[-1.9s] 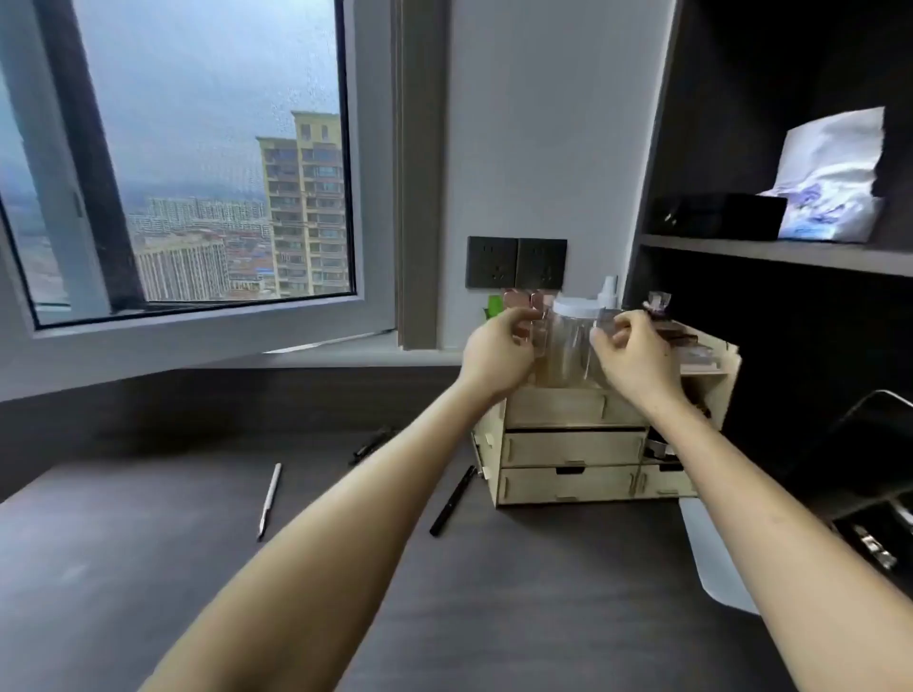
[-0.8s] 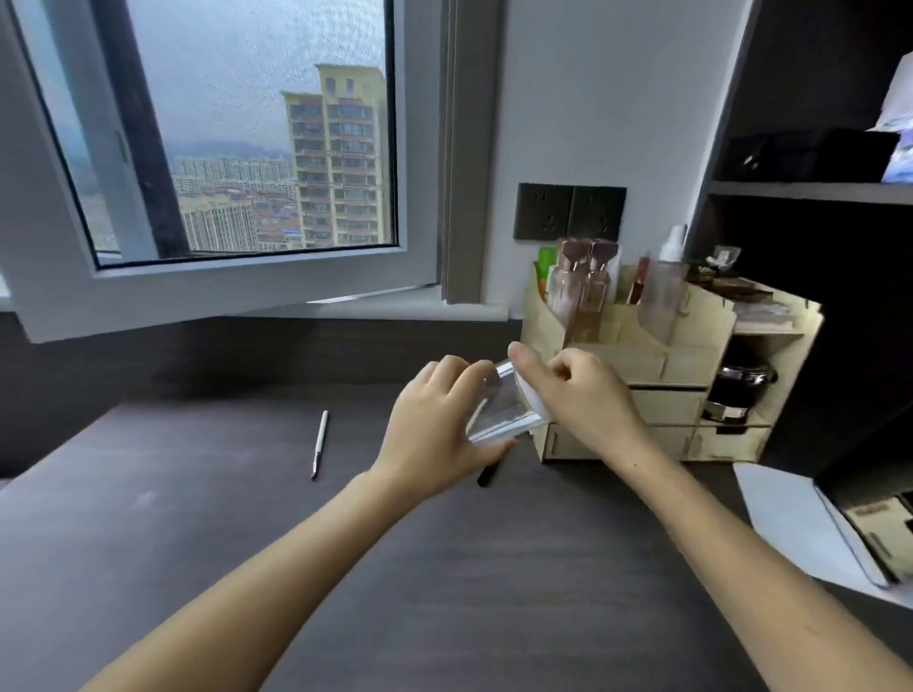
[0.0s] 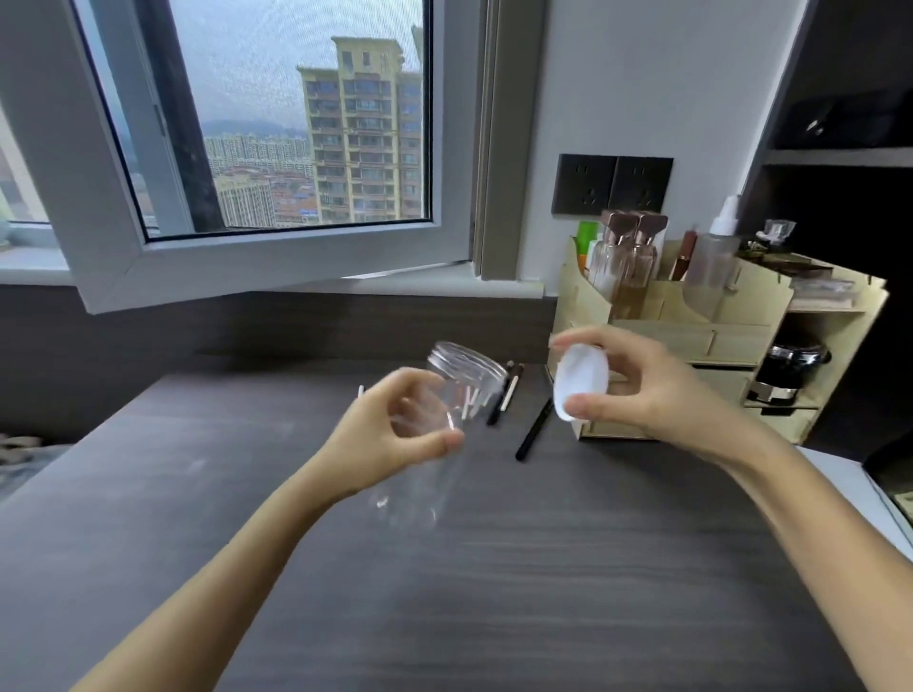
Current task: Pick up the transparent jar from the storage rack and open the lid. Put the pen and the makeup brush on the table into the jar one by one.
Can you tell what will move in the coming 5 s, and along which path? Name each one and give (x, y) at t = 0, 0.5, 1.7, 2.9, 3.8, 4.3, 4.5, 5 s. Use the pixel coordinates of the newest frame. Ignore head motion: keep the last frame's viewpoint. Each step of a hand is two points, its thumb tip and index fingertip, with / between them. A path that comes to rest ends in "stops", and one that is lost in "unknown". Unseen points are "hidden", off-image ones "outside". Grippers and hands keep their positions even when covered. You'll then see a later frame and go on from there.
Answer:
transparent plastic jar: (435, 435) (300, 400) (369, 421) (345, 399) (387, 437) stops
white round jar lid: (581, 382) (541, 491) (524, 483) stops
slim black pen: (535, 429) (535, 429) (391, 393) (327, 397) (372, 450) stops
shiny silver cosmetic pen: (449, 418) (449, 418) (449, 418) (469, 318) (386, 459) stops
thick black cosmetic pen: (498, 407) (498, 407) (498, 407) (498, 407) (498, 407) (494, 412) (504, 369) (397, 381)
left hand: (464, 440)/(450, 388) (325, 384)/(275, 371) (402, 442)/(360, 384) (373, 414)/(325, 365) (406, 454)/(389, 404) (386, 451)/(393, 401) stops
right hand: (555, 409)/(545, 348) (536, 482)/(549, 471) (398, 376)/(410, 389) (509, 323)/(504, 326) (485, 346)/(478, 365) (493, 403)/(498, 402) (490, 380)/(487, 382) (388, 370)/(401, 387)

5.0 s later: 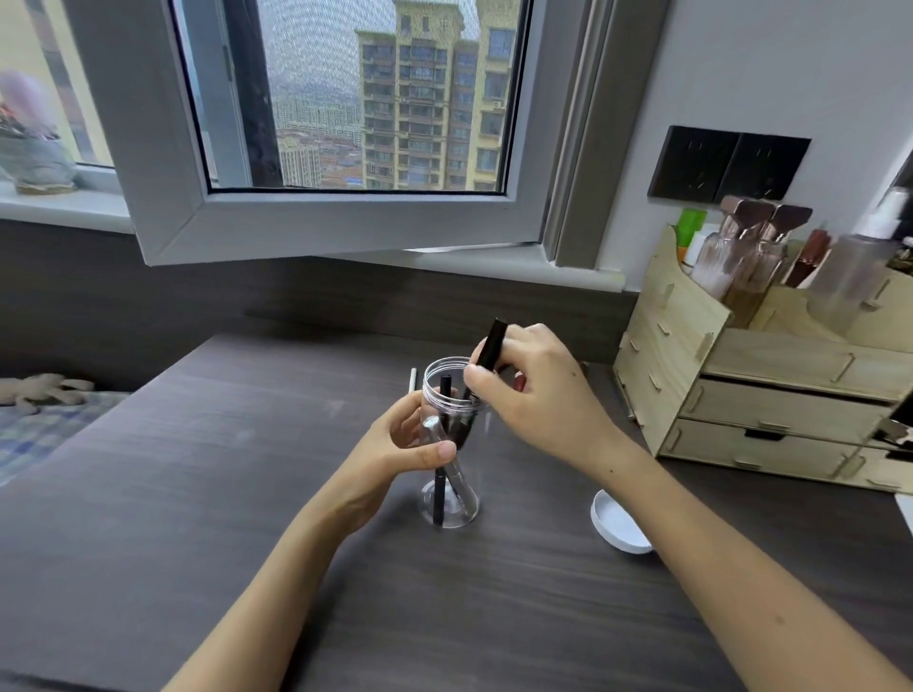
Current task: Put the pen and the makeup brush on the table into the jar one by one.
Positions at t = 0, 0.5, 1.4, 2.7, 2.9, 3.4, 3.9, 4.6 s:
transparent plastic jar: (454, 444) (455, 442) (454, 441) (444, 436) (444, 436) (445, 437) (425, 433) (414, 419)
slim black pen: (441, 451) (440, 451) (440, 450) (430, 436) (432, 436) (431, 437) (412, 441) (397, 428)
shiny silver cosmetic pen: (452, 468) (451, 468) (449, 467) (428, 451) (425, 451) (425, 450) (408, 444) (389, 428)
thick black cosmetic pen: (478, 378) (461, 442) (457, 431) (457, 399) (457, 396) (457, 394) (440, 399) (422, 396)
red cosmetic tube with silver band: (519, 381) (519, 381) (517, 342) (446, 454) (448, 455) (450, 455) (425, 450) (406, 439)
slim silver-white pen: (628, 395) (628, 395) (628, 395) hidden hidden (557, 296) (490, 362) (417, 435)
left hand: (460, 454)/(467, 400) (455, 459)/(461, 402) (453, 459)/(460, 400) (449, 457)/(452, 392) (446, 454)/(450, 394) (447, 454)/(450, 394) (427, 447)/(432, 390) (415, 440)/(413, 386)
right hand: (470, 365)/(476, 384) (552, 321)/(532, 348) (515, 341)/(525, 345) (617, 390)/(614, 382) (615, 393)/(611, 387) (532, 310)/(547, 296) (444, 358)/(427, 381) (492, 359)/(490, 356)

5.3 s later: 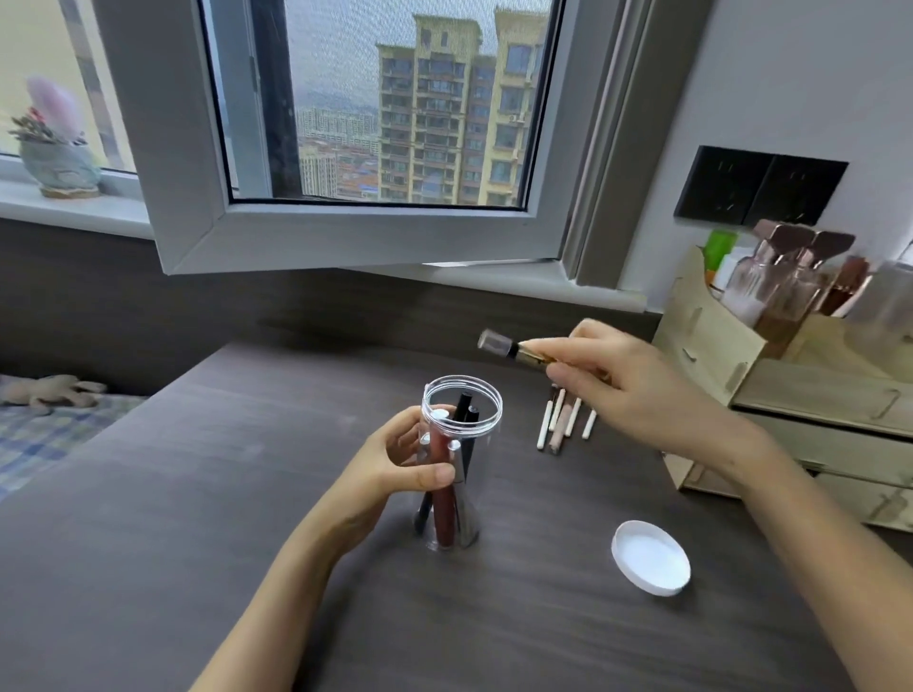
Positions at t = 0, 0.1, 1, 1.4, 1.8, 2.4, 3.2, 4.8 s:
transparent plastic jar: (455, 464) (458, 467) (384, 432) (386, 428) (458, 457) stops
slim black pen: (441, 464) (444, 467) (373, 429) (371, 428) (444, 457) (445, 454) (445, 459) hidden
red cosmetic tube with silver band: (442, 479) (445, 483) (378, 452) (381, 448) (448, 473) stops
slim silver-white pen: (459, 488) (463, 491) (396, 465) (431, 475) (465, 484) stops
gold and black cosmetic pen: (525, 352) (527, 378) (404, 444) (403, 438) (479, 467) (478, 477) stops
white pen with rose-gold cap: hidden hidden (423, 421) (449, 381) (509, 367) hidden hidden hidden
pale pink cosmetic pen: (561, 427) (561, 427) (561, 427) (561, 427) (561, 427) (561, 427) (574, 360) (460, 429)
white-handled makeup brush: (556, 407) (556, 407) (556, 407) (556, 407) (556, 407) (556, 407) hidden (572, 323)
left hand: (455, 483)/(462, 418) (459, 486)/(466, 417) (389, 446)/(390, 392) (392, 443)/(386, 393) (459, 477)/(458, 417) stops
right hand: (546, 363)/(511, 340) (539, 378)/(505, 363) (414, 398)/(431, 406) (449, 380)/(445, 399) (529, 365)/(547, 357) (530, 336)/(539, 363) (551, 390)/(551, 382) (576, 371)/(572, 349)

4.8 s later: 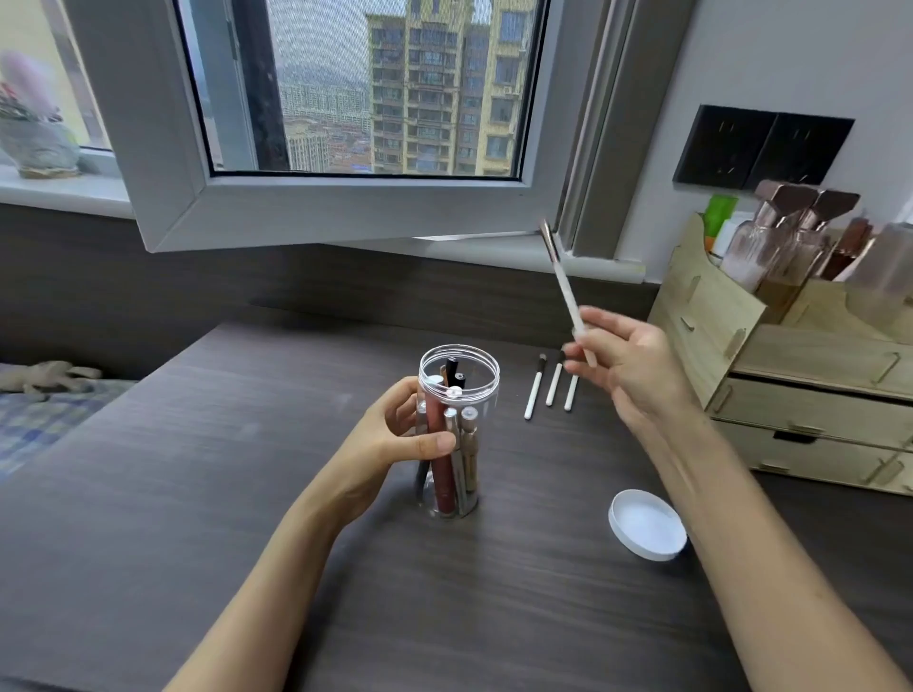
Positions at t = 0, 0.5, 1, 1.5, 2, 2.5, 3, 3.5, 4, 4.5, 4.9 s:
white-handled makeup brush: (568, 293) (461, 323) (413, 393) (501, 434) (569, 247) (468, 382) (455, 373) hidden hidden hidden hidden
white-handled makeup brush: (572, 388) (572, 388) (572, 388) (572, 388) (572, 388) (572, 388) (570, 368) (500, 310) (488, 389) stops
white-handled makeup brush: (555, 380) (555, 380) (555, 380) (555, 380) (555, 380) (555, 380) (555, 380) (555, 380) (555, 380) (554, 346) (510, 250)
left hand: (455, 450)/(457, 393) (470, 429)/(404, 302) (409, 375)/(412, 372) (406, 382)/(419, 370) (411, 320)/(447, 328) (433, 339)/(470, 337) (422, 335)/(468, 339) (435, 343)/(461, 340) stops
right hand: (572, 342)/(568, 319) (523, 374)/(505, 359) (464, 388)/(463, 397) (446, 394)/(453, 394) (583, 221)/(606, 197) (548, 325)/(535, 326) (583, 383)/(592, 375) (493, 308)/(501, 322) (557, 367)/(552, 382) (564, 371)/(564, 385) (514, 275)/(513, 297)

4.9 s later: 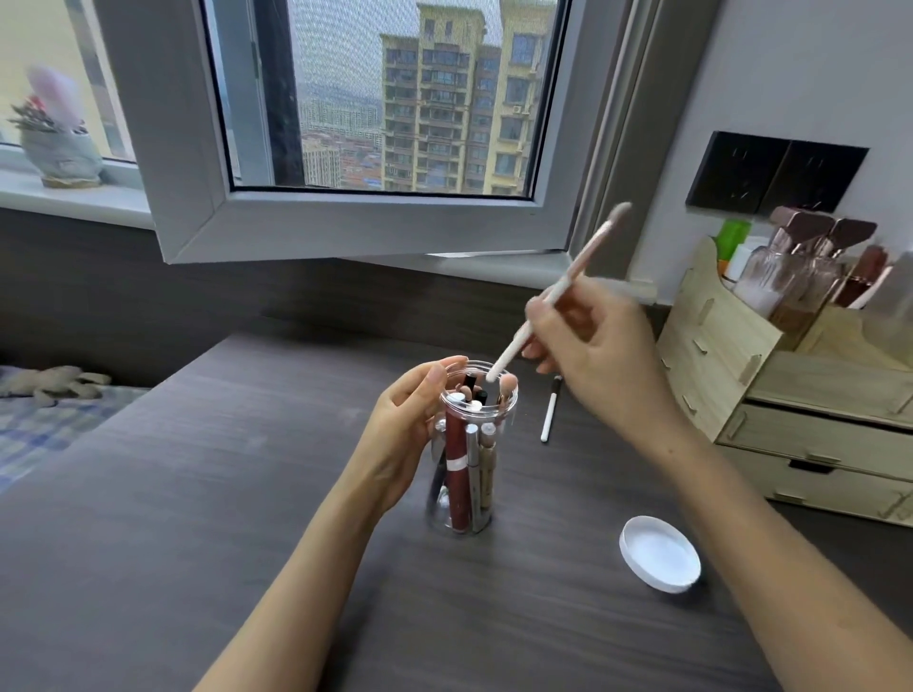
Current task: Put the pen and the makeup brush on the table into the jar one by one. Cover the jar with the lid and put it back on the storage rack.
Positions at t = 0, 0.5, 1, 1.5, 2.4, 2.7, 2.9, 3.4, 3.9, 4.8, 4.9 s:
transparent plastic jar: (469, 449) (470, 450) (471, 451) (474, 451) (476, 450) (472, 449) (470, 447) (472, 457) (475, 460) (486, 465) (488, 458)
white round jar lid: (659, 554) (659, 554) (659, 554) (659, 554) (659, 554) (652, 555) (612, 433) (491, 395) (486, 407) (510, 400) (525, 403)
red cosmetic tube with silver band: (456, 464) (457, 463) (459, 466) (464, 468) (467, 468) (465, 465) (464, 463) (467, 470) (471, 471) (488, 487) (494, 482)
white-handled makeup brush: (551, 410) (551, 410) (550, 406) (507, 341) hidden hidden hidden hidden hidden hidden hidden
left hand: (446, 368)/(473, 363) (447, 366)/(471, 362) (452, 363)/(473, 362) (454, 370)/(477, 365) (457, 372)/(479, 369) (467, 398)/(477, 359) (473, 462)/(471, 364) (486, 463)/(473, 389) (485, 461)/(473, 394) (509, 465)/(486, 403) (518, 464)/(491, 398)
right hand: (530, 297)/(528, 319) (519, 346)/(510, 350) (553, 401)/(554, 417) (501, 352)/(504, 364) (577, 399)/(576, 400) (617, 571)/(606, 504) (580, 426)/(595, 385) (485, 414)/(507, 384) (493, 390)/(512, 306) (460, 399)/(496, 325) (470, 403)/(531, 314)

